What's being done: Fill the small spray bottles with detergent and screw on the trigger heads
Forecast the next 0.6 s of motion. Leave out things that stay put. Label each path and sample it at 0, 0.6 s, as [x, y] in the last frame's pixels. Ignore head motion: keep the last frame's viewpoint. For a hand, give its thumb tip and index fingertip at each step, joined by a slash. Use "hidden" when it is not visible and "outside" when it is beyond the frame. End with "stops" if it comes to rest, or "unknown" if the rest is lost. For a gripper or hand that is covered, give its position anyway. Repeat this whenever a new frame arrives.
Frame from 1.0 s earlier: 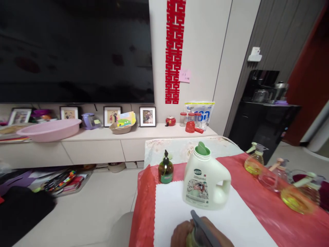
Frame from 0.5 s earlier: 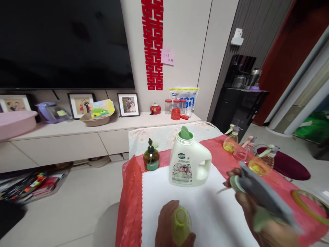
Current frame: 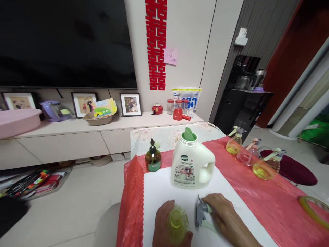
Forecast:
right hand: [215, 214]/[201, 201] [201, 157]/[202, 159]

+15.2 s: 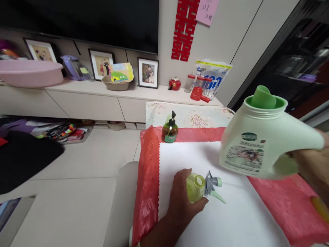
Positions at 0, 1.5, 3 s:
gray and green trigger head: [212, 186] [220, 185] [207, 186]
white detergent jug with green spout: [261, 141] [220, 145] [220, 145]
left hand: [199, 199]/[190, 172] [186, 181]/[186, 168] [202, 196]/[195, 172]
right hand: [289, 145]/[288, 139] [225, 187]/[220, 177] [207, 186]/[203, 172]

